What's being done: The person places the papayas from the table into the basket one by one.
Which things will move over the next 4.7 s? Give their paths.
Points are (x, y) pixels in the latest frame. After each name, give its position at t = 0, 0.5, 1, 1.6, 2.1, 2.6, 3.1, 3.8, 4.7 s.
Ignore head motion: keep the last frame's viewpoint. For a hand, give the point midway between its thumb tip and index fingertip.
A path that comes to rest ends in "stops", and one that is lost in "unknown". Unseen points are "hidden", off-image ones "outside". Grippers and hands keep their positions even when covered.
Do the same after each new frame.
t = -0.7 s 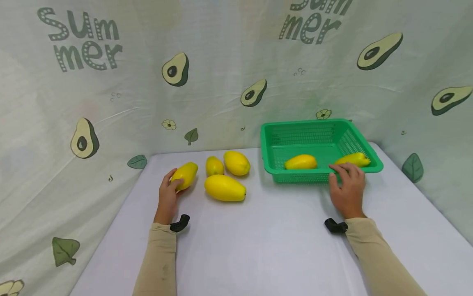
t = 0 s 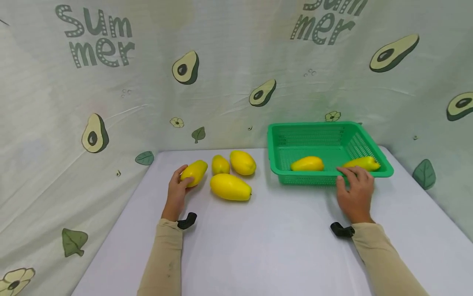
medium yellow papaya: (194, 173) (197, 173) (204, 169) (210, 158) (222, 151) (234, 149) (243, 145) (252, 145) (274, 142)
left hand: (188, 172) (192, 171) (200, 168) (205, 156) (217, 148) (228, 144) (240, 140) (250, 139) (275, 137)

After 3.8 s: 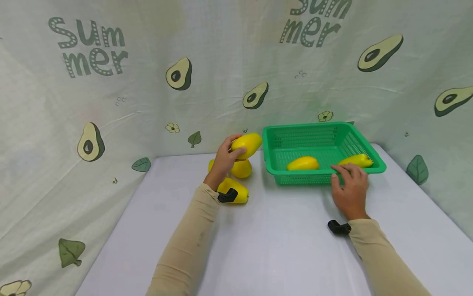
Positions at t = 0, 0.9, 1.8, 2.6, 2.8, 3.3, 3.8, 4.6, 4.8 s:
medium yellow papaya: (246, 146) (267, 143) (279, 141) (286, 141) (287, 141) (290, 142) (285, 160) (293, 146) (293, 146)
left hand: (244, 141) (269, 138) (282, 139) (292, 140) (292, 140) (295, 141) (293, 143) (269, 144) (262, 148)

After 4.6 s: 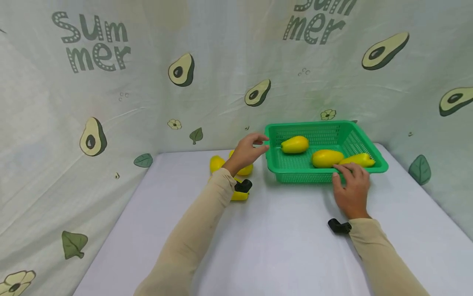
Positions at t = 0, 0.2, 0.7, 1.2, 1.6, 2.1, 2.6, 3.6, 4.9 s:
large yellow papaya: (235, 191) (235, 191) (235, 191) (235, 191) (235, 191) (223, 185) (224, 184) (227, 188) (231, 183)
left hand: (270, 142) (263, 146) (241, 160) (225, 174) (223, 180) (223, 183) (224, 185) (221, 189) (222, 184)

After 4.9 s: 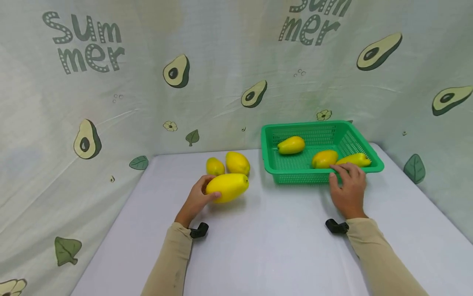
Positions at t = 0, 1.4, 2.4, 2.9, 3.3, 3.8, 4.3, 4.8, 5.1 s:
large yellow papaya: (227, 187) (248, 157) (266, 149) (275, 146) (283, 147) (289, 147) (296, 148) (300, 150) (303, 153)
left hand: (219, 186) (241, 155) (260, 145) (269, 141) (276, 142) (283, 141) (291, 141) (296, 143) (300, 145)

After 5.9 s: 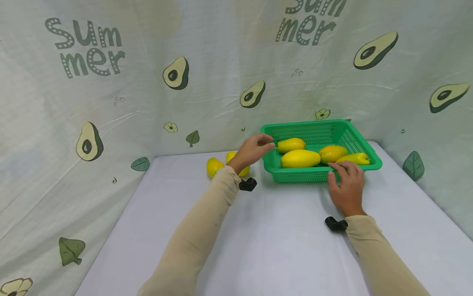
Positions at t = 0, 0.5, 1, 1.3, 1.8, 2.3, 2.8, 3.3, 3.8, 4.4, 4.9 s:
small yellow papaya: (215, 168) (215, 168) (215, 168) (215, 168) (215, 168) (219, 169) (217, 168) (208, 166) (209, 160) (232, 151) (245, 145)
left hand: (276, 142) (260, 141) (240, 141) (225, 146) (216, 158) (216, 165) (218, 166) (214, 164) (217, 157) (231, 147) (243, 141)

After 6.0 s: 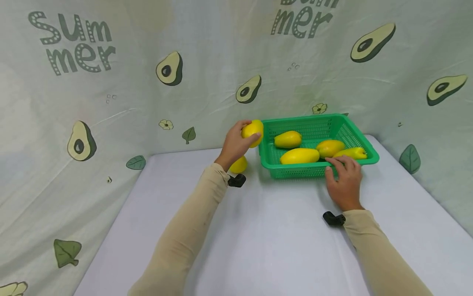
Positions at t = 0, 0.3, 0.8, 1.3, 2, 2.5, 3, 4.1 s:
small yellow papaya: (253, 133) (259, 133) (267, 135) (272, 134) (275, 138) (277, 138) (279, 156) (279, 156)
left hand: (257, 127) (264, 127) (274, 129) (280, 130) (283, 135) (286, 135) (284, 129) (243, 146)

